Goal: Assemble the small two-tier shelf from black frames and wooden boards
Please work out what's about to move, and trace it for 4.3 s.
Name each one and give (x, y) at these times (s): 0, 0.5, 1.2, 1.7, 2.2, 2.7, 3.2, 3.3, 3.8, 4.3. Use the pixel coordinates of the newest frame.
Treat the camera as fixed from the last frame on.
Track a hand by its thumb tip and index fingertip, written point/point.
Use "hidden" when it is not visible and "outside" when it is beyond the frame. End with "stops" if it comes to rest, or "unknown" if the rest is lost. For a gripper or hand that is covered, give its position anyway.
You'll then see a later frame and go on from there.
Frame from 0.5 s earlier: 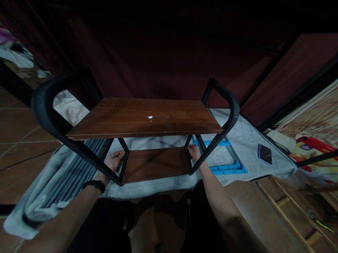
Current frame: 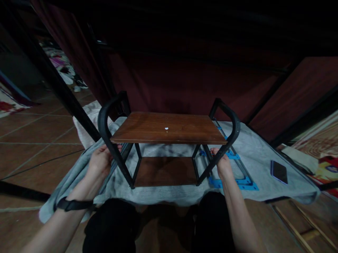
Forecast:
left hand: (115, 143)/(113, 143) (103, 135)/(101, 135) (105, 139)/(101, 138) (104, 138)/(102, 135) (105, 141)/(102, 138) (104, 140)/(102, 139) (102, 142)/(105, 140) (101, 141)/(104, 139) (101, 141)/(104, 139) (100, 146)/(105, 138)
right hand: (213, 150)/(212, 152) (238, 141)/(230, 141) (236, 142)/(232, 145) (236, 138)/(231, 144) (238, 141)/(234, 145) (236, 142)/(234, 145) stops

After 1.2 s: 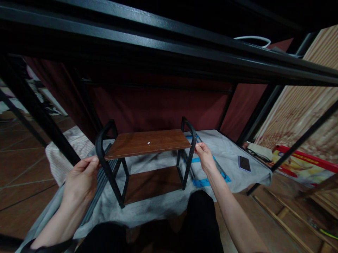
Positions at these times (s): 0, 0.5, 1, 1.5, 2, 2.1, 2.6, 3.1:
left hand: (102, 158)/(99, 158) (102, 157)/(99, 156) (102, 160)/(99, 158) (102, 159)/(99, 158) (100, 160)/(101, 160) (99, 160)/(100, 159) (99, 160)/(100, 159) (98, 164)/(101, 158)

